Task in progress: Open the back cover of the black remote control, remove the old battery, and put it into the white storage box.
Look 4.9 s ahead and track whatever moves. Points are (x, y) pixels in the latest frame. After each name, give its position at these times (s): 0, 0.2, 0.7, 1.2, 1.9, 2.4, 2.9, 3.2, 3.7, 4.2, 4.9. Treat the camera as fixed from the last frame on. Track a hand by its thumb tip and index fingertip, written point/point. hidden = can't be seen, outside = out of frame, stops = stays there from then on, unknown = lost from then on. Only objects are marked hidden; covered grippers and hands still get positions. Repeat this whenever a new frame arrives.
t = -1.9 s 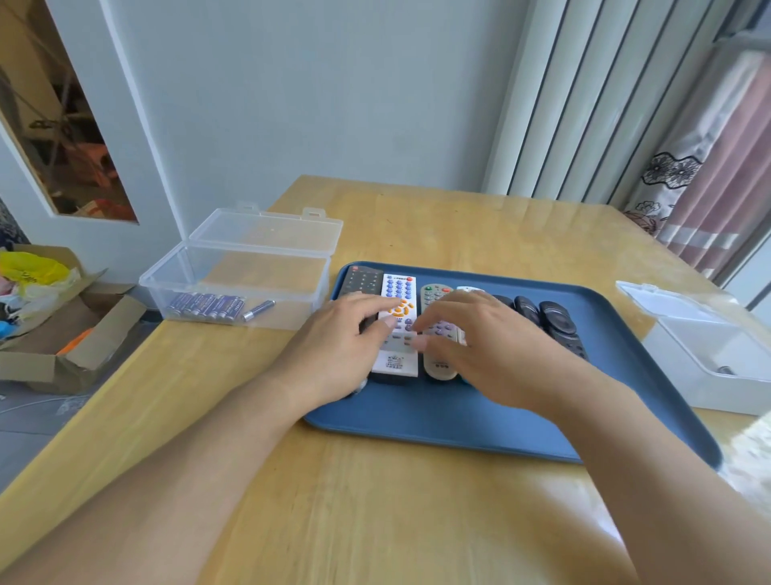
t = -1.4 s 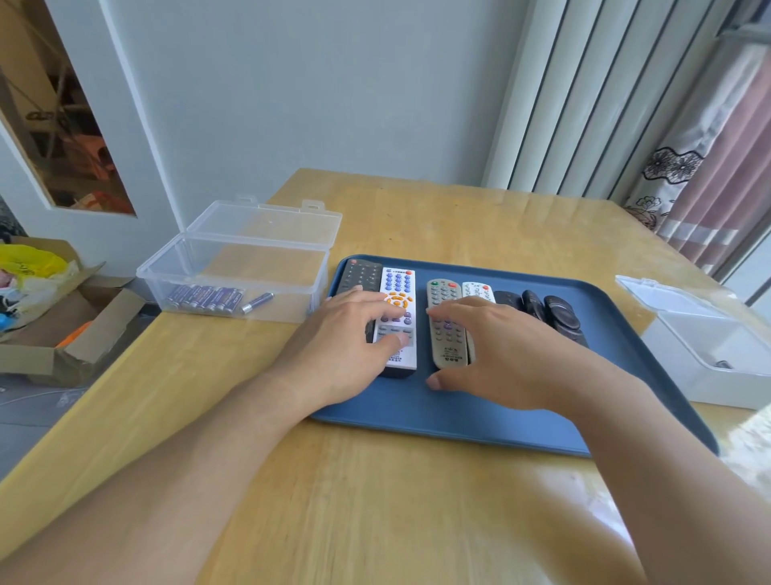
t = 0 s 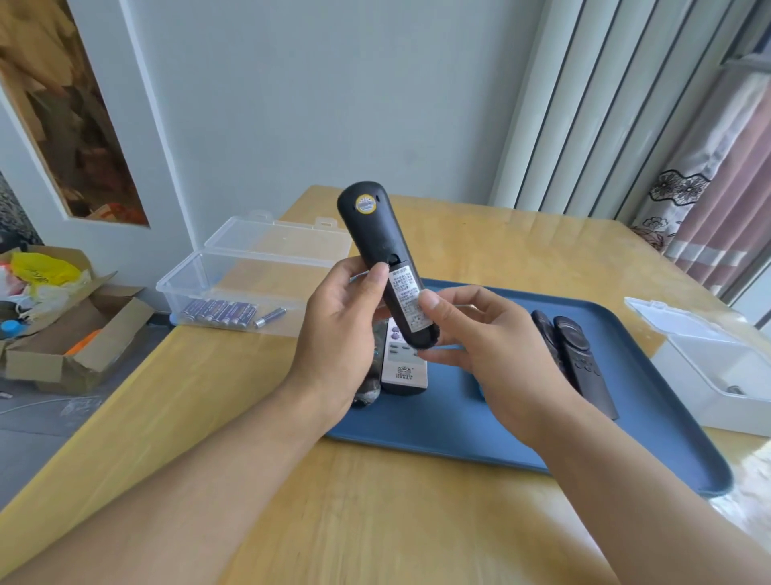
gray remote with black back: (388, 265) (403, 275) (416, 288) (397, 285) (407, 282) (415, 289) (424, 298) (424, 296) (417, 292) (418, 301) (405, 299)
battery cover with white label: (408, 298) (414, 314) (410, 325) (432, 345) (492, 422) stops
purple battery: hidden hidden hidden (395, 313) (410, 311) (417, 317) (424, 333) (424, 324) (438, 310) (455, 345) (449, 356)
purple battery: hidden hidden hidden (384, 310) (398, 309) (405, 316) (413, 332) (411, 341) (407, 320) (413, 317) (404, 315)
left hand: (380, 269)/(397, 270) (395, 274)/(408, 274) (404, 277)/(419, 276) (385, 265)/(407, 278) (390, 270)/(418, 266) (402, 279)/(430, 258) (418, 290)/(439, 275) (415, 291)/(441, 267) (407, 277)/(426, 261) (409, 285)/(427, 266) (396, 284)/(417, 281)
right hand: (424, 299)/(423, 307) (419, 308)/(432, 292) (428, 304)/(424, 282) (438, 319)/(449, 306) (433, 308)/(433, 307) (418, 320)/(412, 296) (423, 307)/(431, 313) (412, 325)/(425, 305) (438, 317)/(432, 318) (407, 345)/(396, 341) (405, 341)/(391, 328)

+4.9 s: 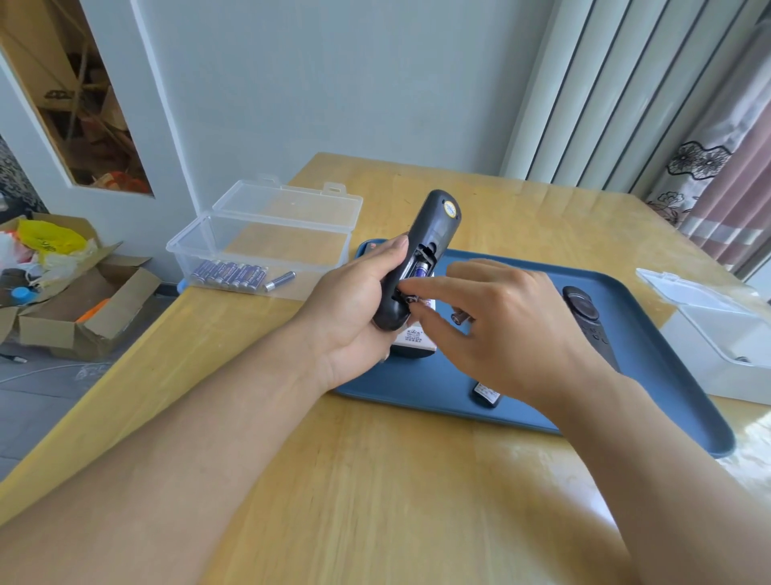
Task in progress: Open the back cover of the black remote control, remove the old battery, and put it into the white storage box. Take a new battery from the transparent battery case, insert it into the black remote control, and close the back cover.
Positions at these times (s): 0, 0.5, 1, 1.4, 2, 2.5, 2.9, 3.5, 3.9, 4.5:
gray remote with black back: (418, 258) (437, 281) (438, 272) (468, 277) (474, 279) (447, 269) (475, 302) (458, 340) (455, 348) (456, 347)
purple battery: (460, 316) (511, 232) (599, 234) (726, 313) hidden hidden hidden hidden hidden hidden
purple battery: (416, 275) (473, 243) (580, 233) (721, 313) hidden hidden hidden hidden hidden hidden
left hand: (408, 245)/(428, 244) (426, 262)/(453, 274) (418, 255)/(448, 260) (439, 256)/(473, 261) (446, 256)/(481, 260) (430, 258)/(448, 241) (459, 290)/(472, 276) (388, 278)/(402, 258) (408, 308)/(415, 281) (271, 152)/(275, 148)
right hand: (417, 301)/(403, 288) (475, 221)/(464, 242) (571, 251)/(564, 233) (737, 324)/(720, 318) (721, 343)/(727, 341) (678, 274)/(678, 270) (472, 254)/(475, 228) (440, 299)/(465, 290) (431, 310)/(470, 317) (354, 223)/(339, 218)

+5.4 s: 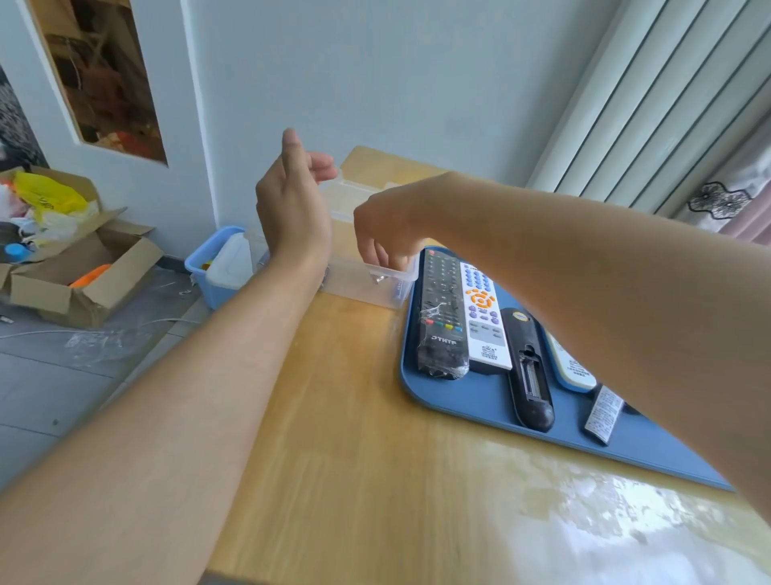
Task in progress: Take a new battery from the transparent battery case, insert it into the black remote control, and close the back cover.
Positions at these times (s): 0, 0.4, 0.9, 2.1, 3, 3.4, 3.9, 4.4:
gray remote with black back: (526, 368) (526, 368) (526, 368) (525, 332) (593, 260) (579, 249) (562, 279) (562, 292)
purple battery: hidden hidden hidden (617, 261) (698, 281) (662, 307) (656, 299) (626, 326)
purple battery: hidden hidden hidden (622, 248) (707, 297) (705, 305) (690, 314) (664, 318)
left hand: (285, 139)/(335, 168) (289, 140)/(338, 173) (297, 144)/(341, 180) (578, 378)/(546, 367) (634, 299)/(600, 308) (594, 313)/(591, 288) (599, 322)/(593, 289) (574, 296)/(609, 313)
right hand: (404, 253)/(383, 271) (407, 259)/(389, 271) (402, 247)/(389, 259) (596, 257)/(582, 240) (657, 264)/(641, 273) (633, 284)/(637, 290) (610, 297)/(641, 287) (594, 308)/(601, 293)

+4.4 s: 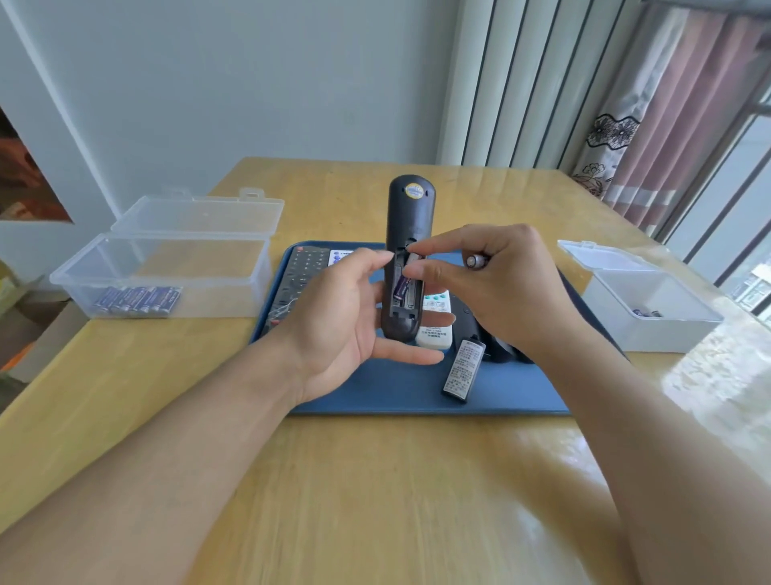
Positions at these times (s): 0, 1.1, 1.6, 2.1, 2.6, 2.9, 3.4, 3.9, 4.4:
gray remote with black back: (406, 258) (374, 255) (364, 248) (370, 253) (370, 248) (354, 238) (101, 133) (74, 170) (58, 176)
purple battery: (404, 280) (375, 276) (369, 273) (375, 283) (376, 278) (360, 267) (120, 177) (84, 201) (62, 201)
purple battery: (476, 261) (472, 256) (440, 235) (416, 240) (420, 236) (449, 242) (222, 229) (225, 294) (214, 294)
left hand: (392, 260)/(440, 269) (369, 246)/(396, 252) (367, 248)/(382, 245) (369, 256)/(390, 248) (369, 251)/(384, 242) (355, 244)/(367, 235) (105, 155)/(114, 141) (62, 178)/(69, 166) (42, 179)/(52, 173)
right hand: (410, 268)/(414, 250) (458, 211)/(451, 250) (423, 246)/(429, 233) (425, 237)/(416, 225) (426, 239)/(427, 233) (452, 233)/(433, 209) (211, 226)/(196, 218) (209, 296)/(198, 298) (158, 272)/(178, 280)

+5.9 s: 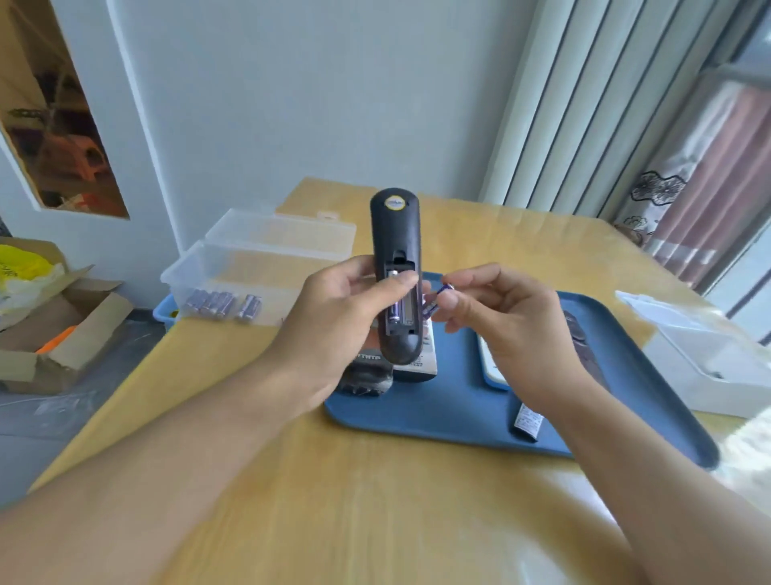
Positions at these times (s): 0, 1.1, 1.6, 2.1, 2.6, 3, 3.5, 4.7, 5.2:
gray remote with black back: (398, 275) (402, 301) (395, 295) (391, 273) (397, 273) (404, 269) (410, 277) (401, 301) (420, 304)
battery cover with white label: (528, 422) (528, 422) (528, 422) (528, 422) (528, 422) (528, 422) (528, 422) (502, 350) (435, 330)
purple battery: (394, 297) (393, 320) (396, 315) (402, 305) (402, 306) (407, 306) (410, 307) (397, 319) (412, 326)
purple battery: (436, 302) (436, 302) (427, 305) (419, 300) (417, 305) (420, 305) (422, 307) (408, 320) hidden
left hand: (405, 277)/(414, 277) (388, 284)/(418, 290) (388, 278)/(407, 285) (399, 273)/(396, 266) (393, 272)/(405, 268) (400, 277)/(416, 262) (405, 280)/(422, 270) (411, 312)/(421, 290) (411, 290)/(450, 293)
right hand: (445, 297)/(447, 288) (461, 286)/(452, 286) (436, 310)/(446, 305) (427, 319)/(430, 303) (418, 331)/(434, 321) (409, 329)/(460, 319) (410, 326)/(453, 327) (477, 348)/(497, 314) (426, 323)/(436, 294)

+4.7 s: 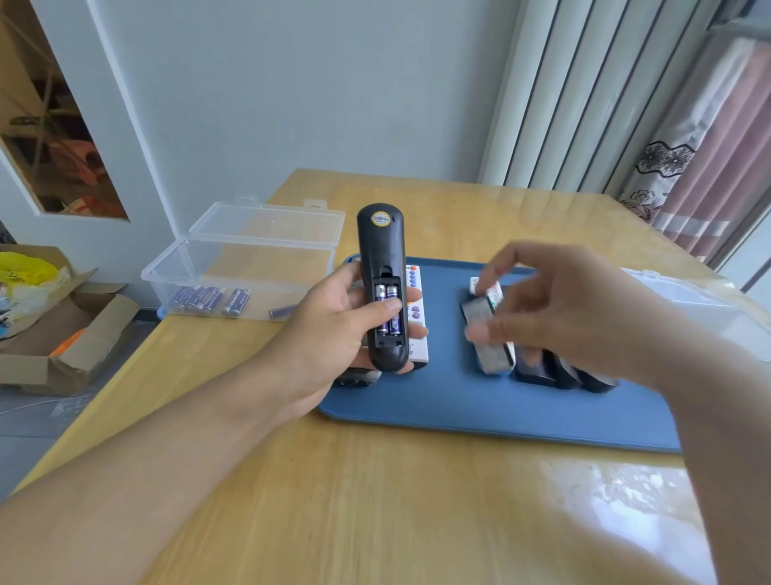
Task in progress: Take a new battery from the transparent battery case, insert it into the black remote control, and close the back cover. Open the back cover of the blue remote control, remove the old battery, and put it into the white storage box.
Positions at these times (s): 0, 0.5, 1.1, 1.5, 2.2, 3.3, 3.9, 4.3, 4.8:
gray remote with black back: (384, 287) (402, 290) (407, 295) (410, 293) (425, 278) (438, 314) (442, 318) stops
battery cover with white label: (487, 334) (414, 318) (408, 326) (411, 330) (436, 319) hidden hidden hidden hidden
purple battery: (381, 306) (395, 313) hidden hidden hidden hidden hidden hidden hidden
white and blue remote: (485, 302) (485, 302) (485, 302) (485, 302) (485, 302) (485, 302) (485, 302) (485, 302) (503, 283)
left hand: (395, 299)/(405, 275) (391, 275)/(434, 276) (397, 280)/(435, 282) (409, 291)/(437, 267) (394, 252)/(452, 241) (417, 348)/(406, 291) (422, 352)/(408, 293) (420, 357)/(409, 295) (421, 358)/(419, 298)
right hand: (461, 333)/(482, 297) (407, 309)/(417, 278) (399, 319)/(413, 281) (401, 325)/(450, 283) (402, 304)/(447, 271) (445, 318)/(450, 315) (449, 291)/(457, 306) (467, 318)/(480, 325) (480, 314)/(481, 294)

